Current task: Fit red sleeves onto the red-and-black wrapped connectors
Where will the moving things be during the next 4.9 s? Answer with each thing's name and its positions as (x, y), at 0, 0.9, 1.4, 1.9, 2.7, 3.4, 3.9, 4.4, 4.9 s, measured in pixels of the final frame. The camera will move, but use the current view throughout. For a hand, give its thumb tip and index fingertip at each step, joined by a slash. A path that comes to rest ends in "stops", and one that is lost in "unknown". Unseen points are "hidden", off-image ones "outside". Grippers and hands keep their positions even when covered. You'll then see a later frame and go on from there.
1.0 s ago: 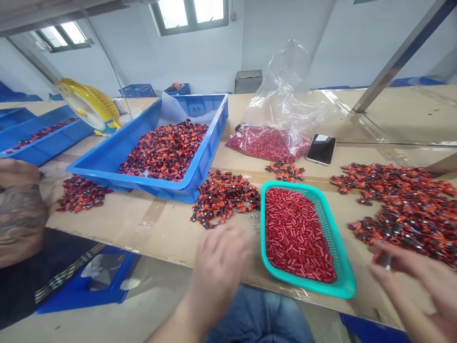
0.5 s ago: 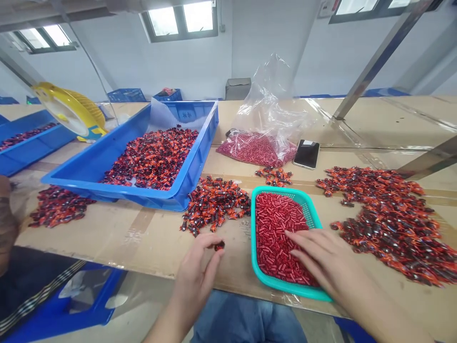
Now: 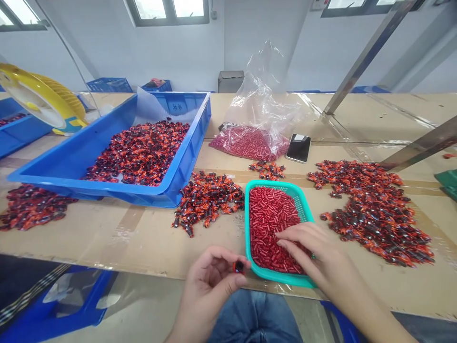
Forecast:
red-and-black wrapped connector: hidden hidden hidden hidden (234, 218) (258, 284) (272, 308) hidden hidden
left hand: (245, 275)/(236, 263) (256, 295)/(263, 333) (258, 305)/(271, 330) unknown
right hand: (283, 242)/(276, 242) (276, 294)/(282, 307) (269, 303)/(279, 308) (291, 322)/(263, 307) (287, 231)/(280, 227) (280, 290)/(279, 290) (269, 319)/(279, 299) outside/(268, 322) (334, 217)/(333, 205)

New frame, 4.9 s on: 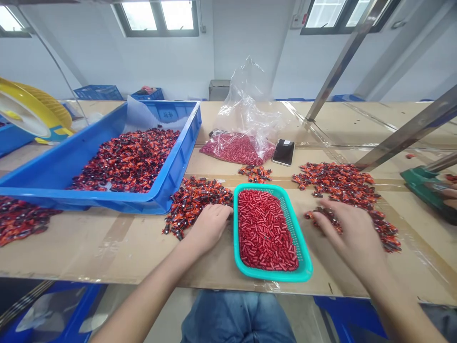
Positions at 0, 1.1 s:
left hand: (227, 216)/(234, 219) (234, 268)/(226, 257)
right hand: (314, 215)/(314, 204) (256, 261)/(249, 265)

